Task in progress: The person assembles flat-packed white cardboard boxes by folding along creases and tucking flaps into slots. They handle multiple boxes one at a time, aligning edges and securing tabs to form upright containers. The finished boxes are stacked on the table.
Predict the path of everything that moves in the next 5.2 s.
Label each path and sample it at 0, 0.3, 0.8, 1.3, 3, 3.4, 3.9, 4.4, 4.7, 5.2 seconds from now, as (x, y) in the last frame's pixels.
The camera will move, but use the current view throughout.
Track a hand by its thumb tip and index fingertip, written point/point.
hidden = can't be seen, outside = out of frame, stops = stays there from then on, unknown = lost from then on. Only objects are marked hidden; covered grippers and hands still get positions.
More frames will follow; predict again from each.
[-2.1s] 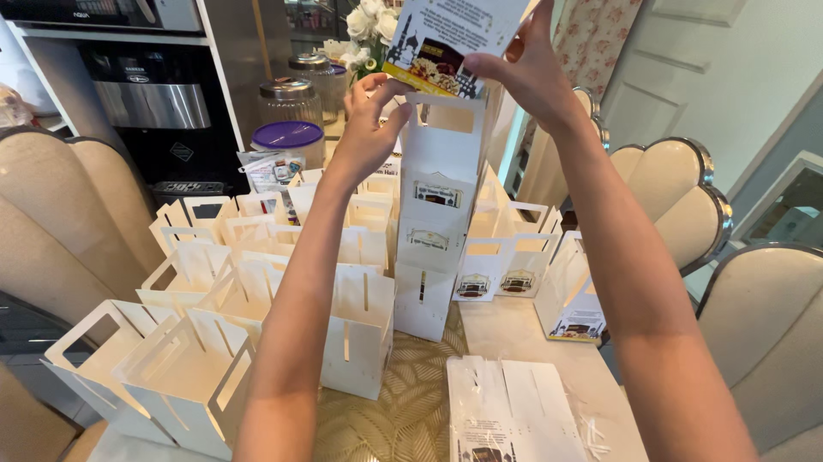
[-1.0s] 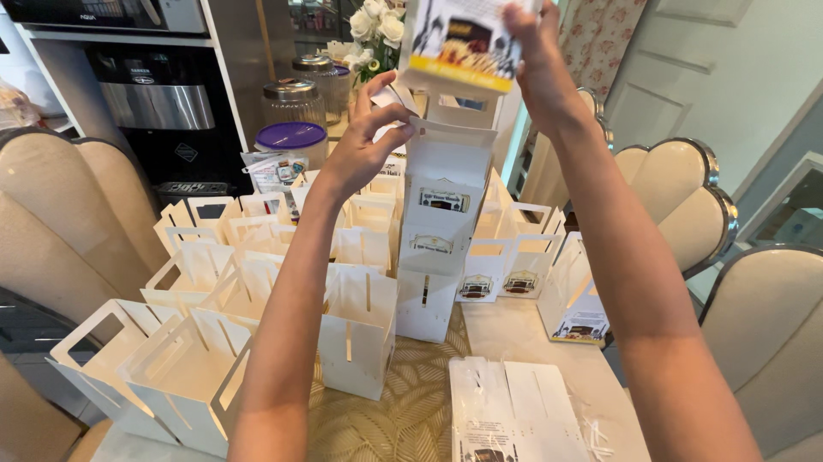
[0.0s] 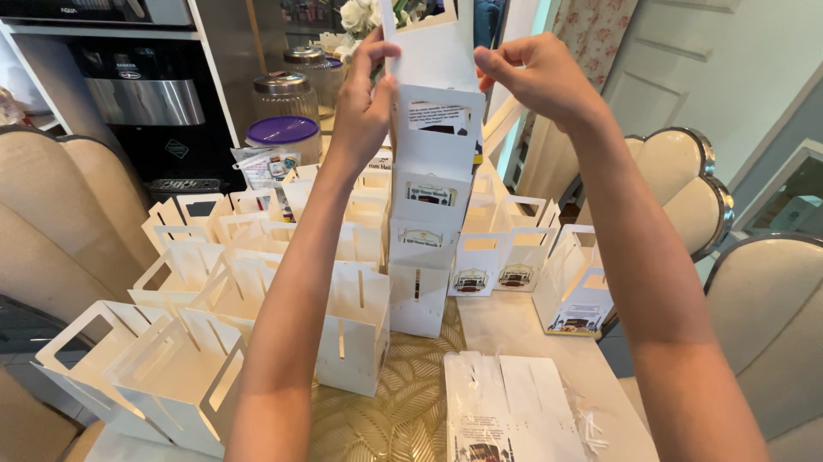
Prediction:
white printed cardboard box: (435, 58) (439, 63) (452, 69) (420, 61) (442, 81) (428, 79) (422, 87) (431, 83) (452, 81) (448, 91)
left hand: (388, 79)/(393, 53) (390, 81)/(402, 36) (402, 83)/(421, 41) (388, 88)/(375, 43) (430, 163)/(370, 136) (434, 178)/(382, 128) (399, 178)/(370, 146) (368, 123)/(361, 90) (406, 106)/(400, 67) (429, 104)/(380, 70)
right hand: (481, 59)/(488, 87) (478, 80)/(485, 66) (468, 107)/(471, 67) (456, 87)/(468, 100) (491, 42)/(489, 60) (465, 83)/(461, 49) (441, 140)/(446, 91) (463, 170)/(494, 123) (446, 177)/(487, 119) (463, 175)/(490, 126)

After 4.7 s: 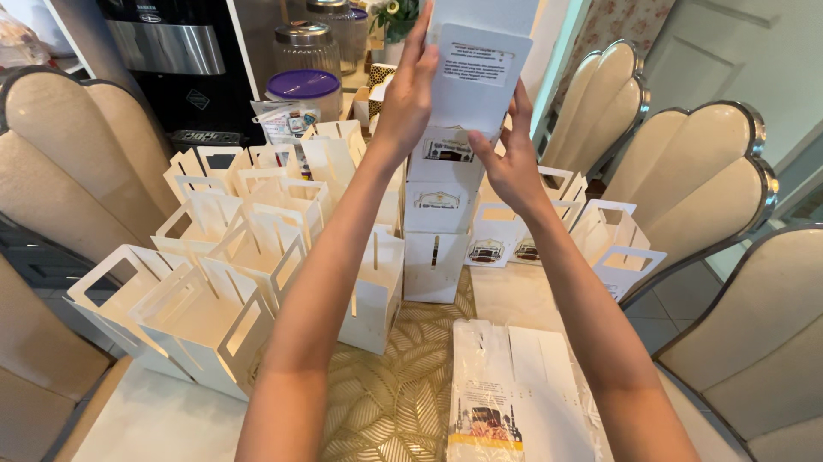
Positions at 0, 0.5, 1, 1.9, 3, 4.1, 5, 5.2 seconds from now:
white printed cardboard box: (482, 26) (477, 37) (452, 59) stops
white printed cardboard box: (612, 250) (612, 250) (612, 250) (612, 250) (612, 250) (615, 265) (696, 162) (629, 171)
white printed cardboard box: (530, 241) (530, 241) (530, 241) (530, 241) (530, 241) (560, 227) (552, 245) (548, 258)
left hand: (430, 52)/(426, 8) (456, 51)/(404, 11) (406, 149)/(384, 130) (416, 128)/(393, 95) (453, 142)/(381, 94) (553, 222)/(552, 217) (544, 212)/(542, 207) (546, 231)/(540, 211)
right hand: (468, 134)/(516, 72) (486, 132)/(519, 80) (462, 176)/(497, 127) (490, 125)/(488, 77) (581, 189)/(566, 182) (615, 297)/(619, 275) (679, 203)/(663, 203) (625, 213)/(613, 210)

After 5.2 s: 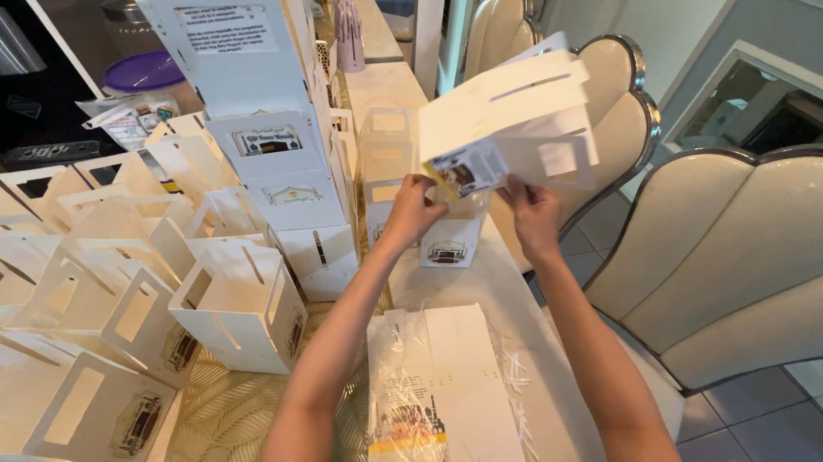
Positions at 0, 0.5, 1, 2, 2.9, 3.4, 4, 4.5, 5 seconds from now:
white printed cardboard box: (508, 131) (501, 166) (467, 175) (469, 188) (470, 147) (68, 99) (187, 127) (257, 155) (213, 204)
white printed cardboard box: (450, 234) (449, 245) (451, 249) (458, 251) (436, 238) (135, 238) (154, 254) (166, 268) (187, 314)
white printed cardboard box: (240, 312) (240, 312) (240, 312) (240, 312) (240, 312) (240, 312) (185, 355) (195, 363) (210, 371)
left hand: (443, 206)/(436, 184) (446, 224)/(414, 177) (447, 230)/(410, 178) (485, 269)/(415, 233) (468, 273)/(375, 221) (188, 300)/outside (93, 281)/(126, 279) (151, 358)/(164, 324) (174, 380)/(129, 310)
right hand: (513, 177)/(503, 175) (531, 202)/(528, 195) (484, 209)/(487, 204) (484, 218)/(483, 207) (477, 269)/(595, 210) (210, 304)/(284, 140) (166, 324)/(222, 218) (166, 329)/(179, 271) (202, 354)/(217, 260)

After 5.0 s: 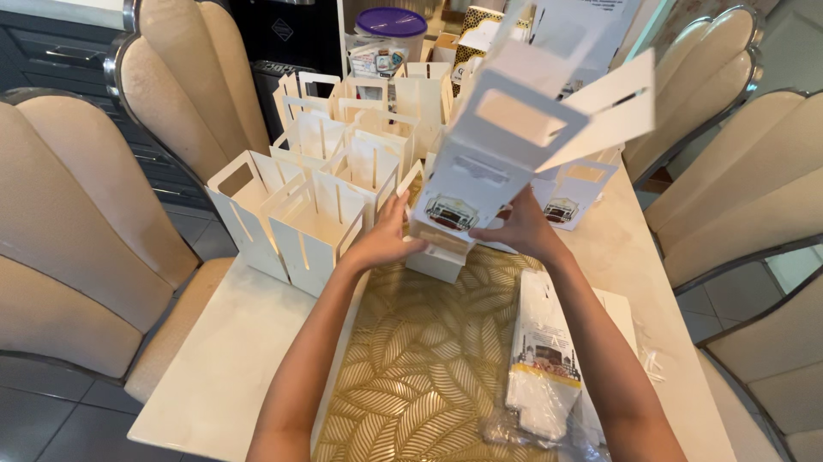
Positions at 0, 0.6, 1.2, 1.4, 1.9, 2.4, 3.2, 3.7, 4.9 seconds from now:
white printed cardboard box: (514, 128) (468, 153) (463, 148) (461, 148) (490, 43) (492, 11) (470, 85) (391, 164) (474, 37)
white printed cardboard box: (460, 203) (447, 215) (445, 207) (444, 203) (452, 120) (427, 74) (445, 169) (389, 238) (461, 141)
white printed cardboard box: (437, 254) (436, 251) (438, 243) (436, 241) (426, 189) (377, 149) (428, 231) (390, 268) (435, 257)
white printed cardboard box: (314, 234) (314, 234) (314, 234) (314, 234) (314, 234) (343, 283) (397, 319) (389, 316) (417, 324)
left hand: (427, 247)/(405, 190) (419, 203)/(418, 183) (429, 230)/(407, 192) (430, 229)/(420, 198) (299, 199)/(307, 175) (324, 268)/(324, 258) (382, 341)/(377, 324) (392, 332)/(330, 301) (402, 311)/(376, 246)
right hand: (472, 232)/(497, 171) (466, 229)/(498, 168) (468, 256)/(493, 212) (454, 253)/(488, 199) (442, 204)/(475, 149) (401, 175)/(432, 114) (451, 240)/(460, 180) (411, 288)/(438, 212) (445, 307)/(443, 254)

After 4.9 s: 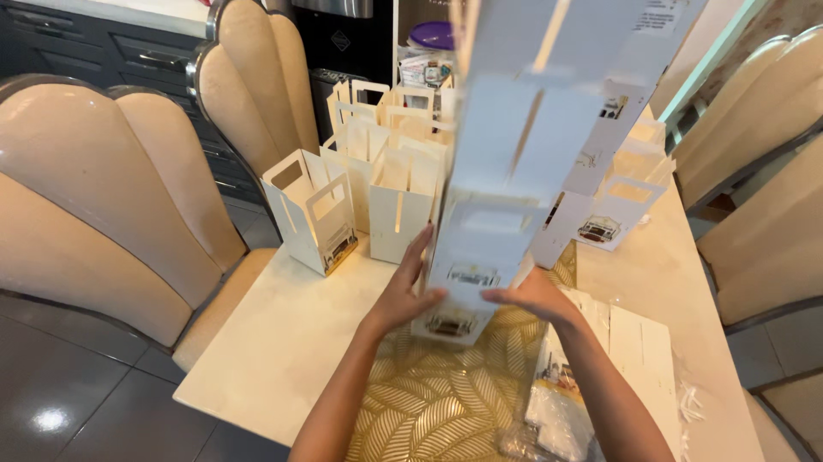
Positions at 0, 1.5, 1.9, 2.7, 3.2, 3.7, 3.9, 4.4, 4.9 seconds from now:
white printed cardboard box: (547, 32) (753, 72) (762, 63) hidden hidden hidden hidden hidden hidden
white printed cardboard box: (521, 135) (659, 120) (640, 118) (556, 82) (489, 89) (465, 89) (480, 84) (585, 97) (540, 100)
white printed cardboard box: (478, 250) (574, 155) (552, 191) (494, 193) (471, 207) (460, 206) (466, 206) (473, 206) (463, 205)
white printed cardboard box: (453, 314) (485, 196) (469, 246) (454, 254) (457, 267) (450, 269) stops
white printed cardboard box: (405, 205) (445, 263) (429, 284) (443, 300) stops
left hand: (446, 294)/(426, 230) (410, 204)/(391, 193) (379, 202)/(388, 199) (409, 190)/(416, 175) (442, 282)/(407, 203) (428, 243)/(412, 191) (430, 227)/(411, 173) (450, 167)/(442, 96) (487, 103)/(468, 12)
right hand: (487, 296)/(489, 246) (563, 195)/(580, 143) (544, 244)/(544, 201) (496, 244)/(508, 190) (486, 252)/(492, 208) (500, 262)/(501, 195) (472, 285)/(494, 205) (471, 280)/(492, 203) (472, 275)/(496, 197)

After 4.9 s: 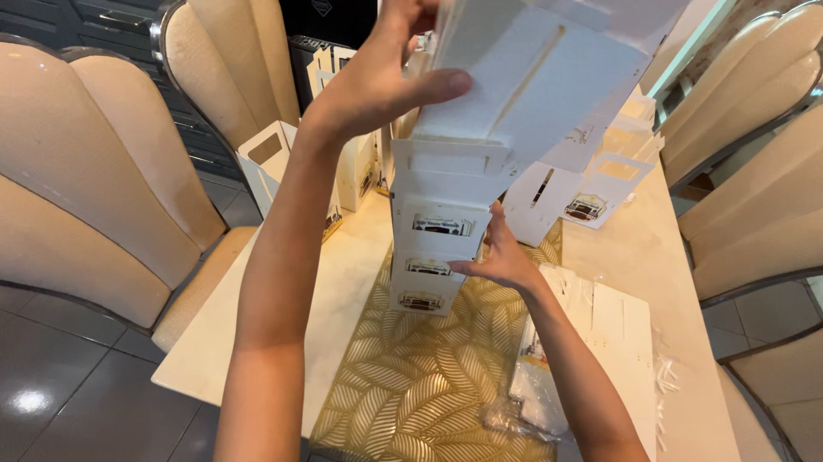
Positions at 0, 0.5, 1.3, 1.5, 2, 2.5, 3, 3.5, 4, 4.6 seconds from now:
white printed cardboard box: (521, 83) (469, 62) (493, 64) (491, 64) (441, 68) (480, 65) (480, 57) (477, 52) (486, 56) (456, 66)
white printed cardboard box: (444, 195) (442, 189) (456, 189) (455, 187) (433, 190) (445, 184) (444, 180) (450, 175) (459, 178) (444, 188)
left hand: (464, 84)/outside (427, 80)/outside (436, 201)/(439, 151) (430, 210)/(434, 175) (366, 178)/(338, 114) (425, 141)/(398, 69) (407, 147)/(395, 70) (432, 135)/(421, 74) (450, 143)/(404, 60) (414, 251)/(363, 161)
right hand: (453, 268)/(479, 188) (457, 266)/(486, 186) (462, 267)/(489, 190) (462, 267)/(489, 191) (511, 243)/(514, 160) (460, 250)/(496, 149) (466, 208)/(502, 148) (469, 212)/(502, 149) (522, 175)/(554, 92) (465, 267)/(465, 191)

